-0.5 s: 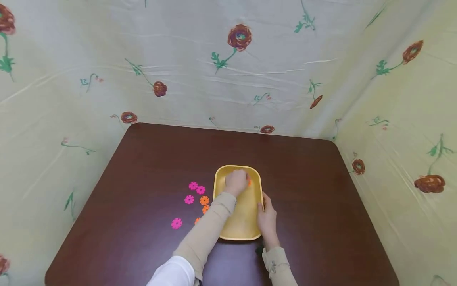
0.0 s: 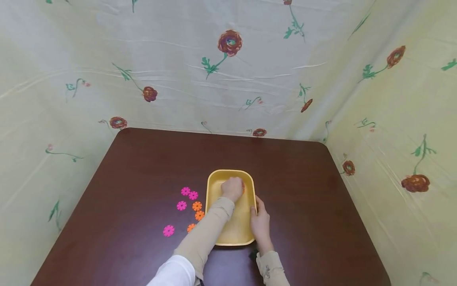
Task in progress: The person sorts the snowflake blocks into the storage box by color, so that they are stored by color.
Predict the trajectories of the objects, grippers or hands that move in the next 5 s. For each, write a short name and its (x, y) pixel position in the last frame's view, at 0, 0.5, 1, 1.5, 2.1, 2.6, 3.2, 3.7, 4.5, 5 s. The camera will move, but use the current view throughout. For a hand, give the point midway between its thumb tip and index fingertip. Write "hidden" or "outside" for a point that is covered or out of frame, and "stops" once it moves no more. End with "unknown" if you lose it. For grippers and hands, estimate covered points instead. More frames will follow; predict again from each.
left hand: (236, 189) (237, 187) (237, 185) (238, 177) (202, 174) (192, 201) (190, 205) (189, 207) (186, 211) (185, 209)

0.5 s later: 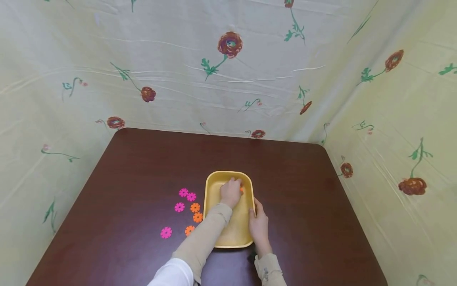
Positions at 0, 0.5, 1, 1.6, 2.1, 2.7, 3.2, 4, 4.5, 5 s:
left hand: (236, 188) (235, 187) (237, 178) (201, 176) (191, 203) (189, 207) (187, 209) (185, 213) (183, 211) (184, 214)

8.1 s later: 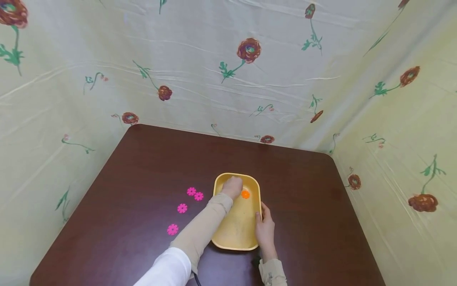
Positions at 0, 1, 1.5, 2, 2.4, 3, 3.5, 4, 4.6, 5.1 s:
left hand: (231, 189) (237, 189) (237, 187) (228, 174) (212, 175) (199, 192) (199, 209) (200, 217) stops

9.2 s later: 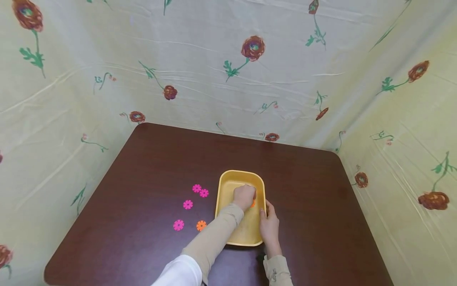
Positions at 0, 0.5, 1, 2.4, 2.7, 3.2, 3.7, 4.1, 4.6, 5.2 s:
orange snowflake block: (201, 226) (201, 226) (201, 226) (201, 226) (201, 226) (201, 226) (207, 227) (206, 226) (205, 218) (207, 210)

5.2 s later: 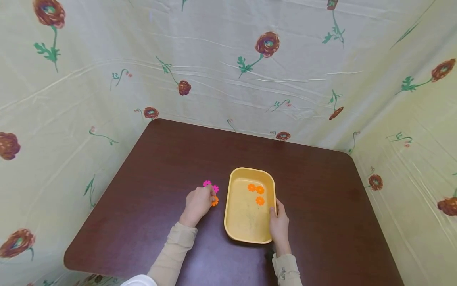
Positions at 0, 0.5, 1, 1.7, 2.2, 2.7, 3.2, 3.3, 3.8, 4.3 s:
orange snowflake block: (215, 201) (226, 193) (248, 187) (250, 194) (252, 198) stops
left hand: (207, 197) (219, 189) (242, 182) (249, 186) (244, 192) (245, 190) (246, 191) (247, 191) (236, 165) (205, 168)

